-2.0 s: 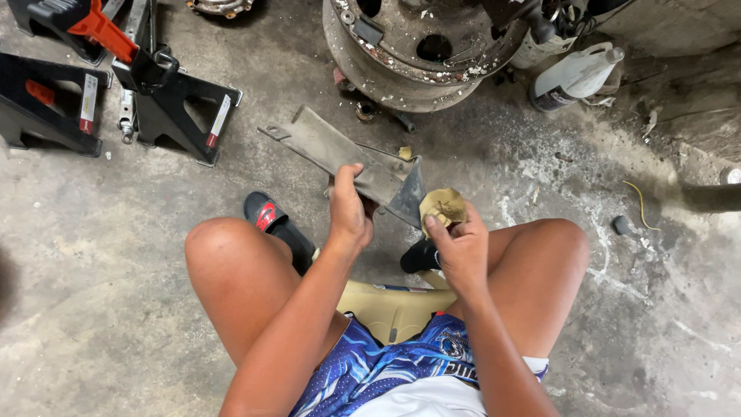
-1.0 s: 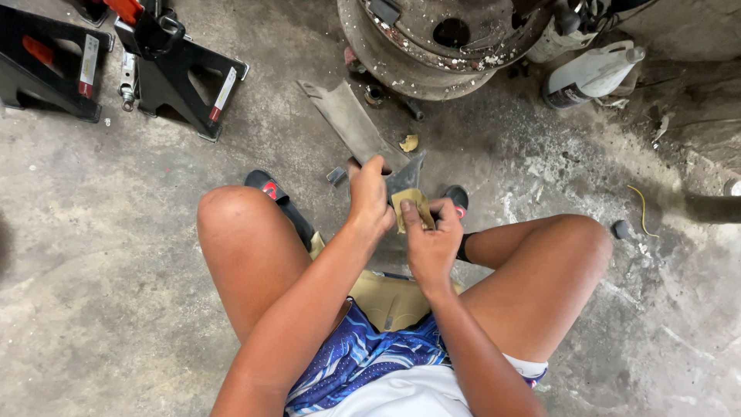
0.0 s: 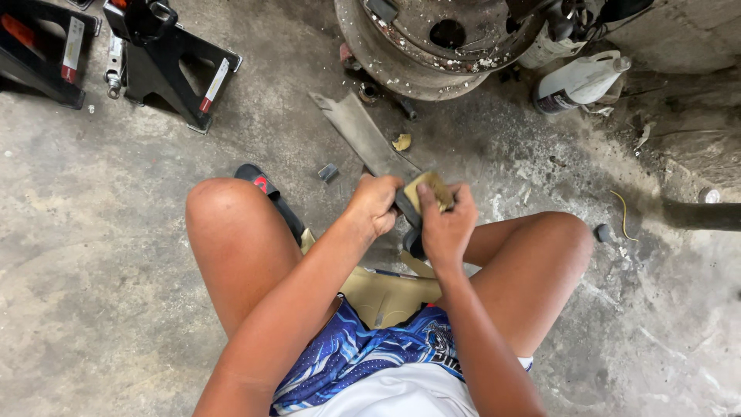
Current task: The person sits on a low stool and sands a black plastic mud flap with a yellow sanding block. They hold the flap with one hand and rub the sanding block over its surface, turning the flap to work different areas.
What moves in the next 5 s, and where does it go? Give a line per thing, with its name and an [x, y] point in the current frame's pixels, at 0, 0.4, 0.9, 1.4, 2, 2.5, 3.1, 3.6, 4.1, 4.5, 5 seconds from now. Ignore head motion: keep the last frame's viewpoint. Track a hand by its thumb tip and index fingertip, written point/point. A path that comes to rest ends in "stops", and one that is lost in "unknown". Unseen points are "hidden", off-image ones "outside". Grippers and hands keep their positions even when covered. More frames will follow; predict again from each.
black plastic mud flap: [374, 151] [369, 142] [369, 139] [364, 135] [365, 138] [400, 124] [398, 117] [384, 128] [388, 129] [381, 135] [381, 145]
yellow and gray sanding pad: [428, 191] [426, 198] [420, 200] [413, 189] [428, 182] [472, 197] [462, 156] [426, 150] [460, 139] [431, 155] [444, 159]
left hand: [404, 178]/[408, 176] [400, 168]/[405, 173] [400, 167]/[405, 174] [395, 163]/[402, 166] [390, 162]/[397, 164] [387, 159]/[400, 160] [387, 162]/[397, 163] [377, 159]/[392, 159] [382, 163]/[393, 166] [374, 161]/[388, 162] [380, 169]/[394, 169]
right hand: [423, 187]/[435, 202] [423, 195]/[432, 210] [419, 194]/[430, 212] [412, 185]/[426, 200] [419, 178]/[423, 180] [462, 202]/[484, 183] [462, 179]/[473, 146] [443, 169]/[433, 146] [463, 175]/[463, 132] [450, 194]/[430, 161] [456, 184]/[446, 145]

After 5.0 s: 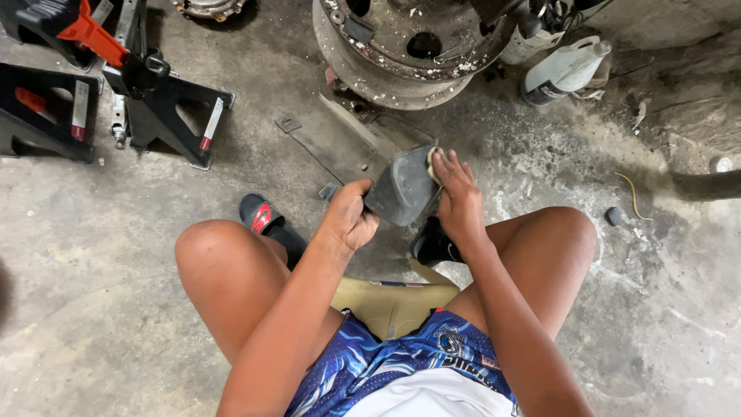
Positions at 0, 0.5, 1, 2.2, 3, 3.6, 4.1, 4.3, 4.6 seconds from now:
black plastic mud flap: [373, 160] [344, 153] [332, 165] [320, 151] [397, 187] [382, 209] [382, 198] [384, 205] [376, 199]
yellow and gray sanding pad: [434, 166] [406, 174] [416, 185] [408, 220] [491, 220] [446, 210] [436, 200] [427, 202] [463, 203]
left hand: [375, 182]/[389, 181] [373, 172]/[381, 172] [368, 170]/[370, 173] [341, 156]/[344, 162] [328, 157]/[359, 158] [306, 167]/[344, 173] [382, 205]/[388, 201] [388, 210]/[396, 207] [363, 198]/[369, 196]
right hand: [449, 187]/[434, 152] [434, 204]/[409, 171] [436, 202]/[414, 181] [425, 236]/[402, 224] [509, 219]/[498, 216] [459, 211]/[444, 201] [450, 206]/[437, 201] [443, 207]/[429, 204] [469, 209]/[467, 203]

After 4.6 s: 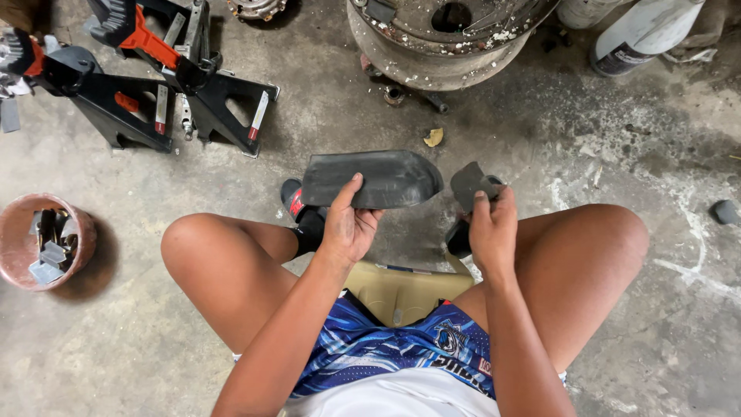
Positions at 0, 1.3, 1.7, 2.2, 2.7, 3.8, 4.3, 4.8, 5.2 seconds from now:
black plastic mud flap: [370, 178] [345, 164] [347, 163] [352, 173] [336, 165] [337, 172] [344, 173] [351, 176] [351, 170]
yellow and gray sanding pad: [471, 185] [436, 171] [445, 171] [454, 170] [438, 162] [401, 157] [424, 174] [454, 160] [343, 209]
left hand: [355, 177]/[364, 176] [356, 173]/[375, 175] [363, 165]/[380, 180] [364, 204]/[364, 185] [353, 195]/[355, 183] [343, 191]/[339, 170] [334, 189]/[331, 165] [327, 187]/[333, 174] [333, 191]/[340, 176]
right hand: [477, 192]/[477, 185] [443, 190]/[431, 157] [387, 216]/[363, 190] [460, 169]/[455, 163] [435, 184]/[425, 157] [417, 191]/[398, 158] [435, 182]/[430, 167] [457, 172]/[457, 151] [375, 233]/[358, 213]

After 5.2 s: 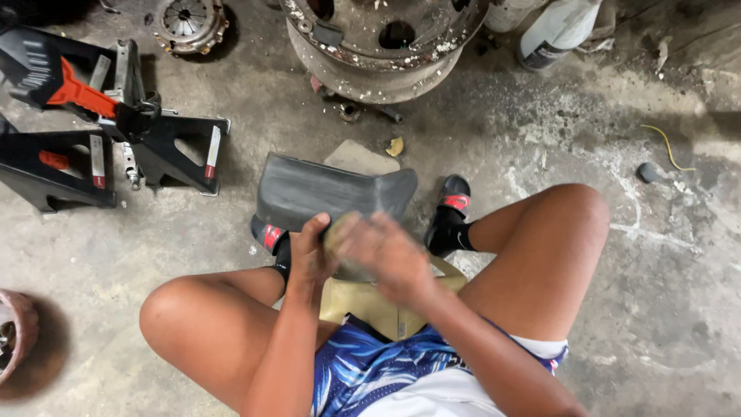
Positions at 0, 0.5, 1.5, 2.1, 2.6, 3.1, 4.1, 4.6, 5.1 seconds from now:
black plastic mud flap: [333, 192] [327, 200] [359, 190] [365, 190] [327, 207] [327, 207] [397, 199] [417, 201] [421, 197]
yellow and gray sanding pad: [342, 234] [371, 213] [400, 195] [416, 194] [373, 218] [392, 232] [308, 207] [387, 214] [410, 180]
left hand: [321, 217]/[323, 200] [358, 230]/[353, 216] [397, 245]/[393, 223] [399, 244]/[395, 229] [346, 223]/[347, 213] [338, 231]/[332, 200] [329, 203]/[317, 194] [396, 221]/[394, 196] [418, 201]/[416, 164]
right hand: [377, 251]/[358, 235] [399, 234]/[389, 212] [404, 202]/[398, 182] [419, 194]/[402, 183] [402, 243]/[377, 227] [404, 221]/[402, 219] [420, 174]/[412, 167] [444, 163]/[418, 165] [439, 165]/[409, 164]

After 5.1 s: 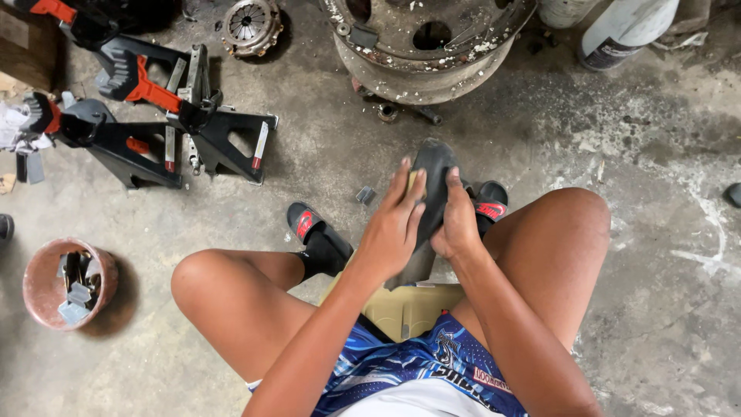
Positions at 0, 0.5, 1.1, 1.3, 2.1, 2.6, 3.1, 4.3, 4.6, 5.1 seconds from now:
black plastic mud flap: [432, 203] [432, 187] [430, 201] [428, 188] [446, 184] [405, 225] [451, 183] [422, 173] [405, 198] [414, 169]
yellow and gray sanding pad: [413, 184] [413, 212] [403, 180] [405, 186] [415, 212] [414, 214] [413, 216] hidden hidden [387, 197]
left hand: [420, 207]/[421, 169] [425, 242]/[434, 208] [426, 201]/[427, 171] [420, 231]/[422, 197] [426, 247]/[429, 212] [406, 152]/[403, 127] [419, 249]/[423, 217] [390, 168]/[388, 144] [386, 195]/[384, 176] [392, 206]/[385, 173]
right hand: [452, 171]/[423, 168] [466, 147]/[437, 150] [450, 159]/[421, 160] [457, 151]/[429, 153] [482, 149]/[447, 148] [433, 179]/[405, 180] [486, 150]/[455, 147] [415, 196]/[416, 218] [441, 178]/[414, 189] [423, 168]/[412, 171]

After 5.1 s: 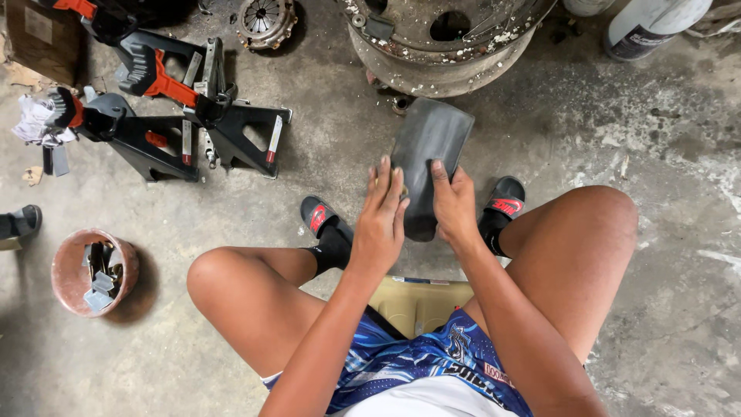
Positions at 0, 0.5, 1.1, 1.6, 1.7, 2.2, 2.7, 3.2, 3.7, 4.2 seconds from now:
black plastic mud flap: [428, 164] [425, 194] [405, 210] [437, 174] [415, 195] [442, 173] [445, 178] [414, 209] [467, 168] [467, 169]
yellow and gray sanding pad: [401, 193] [395, 148] hidden hidden hidden [395, 185] [411, 192] [388, 150] [369, 223] [375, 236]
left hand: [405, 202]/[399, 169] [417, 173]/[415, 139] [392, 157]/[389, 127] [408, 194]/[407, 158] [396, 161]/[394, 129] [410, 207]/[413, 175] [419, 216]/[420, 183] [389, 172]/[388, 140] [359, 233]/[375, 216] [376, 230]/[370, 210]
right hand: [437, 164]/[426, 166] [449, 172]/[429, 171] [417, 193]/[404, 198] [451, 159]/[432, 174] [430, 178]/[414, 192] [461, 158]/[437, 161] [473, 150]/[445, 152] [430, 184]/[411, 201] [508, 156]/[464, 146] [507, 157]/[463, 147]

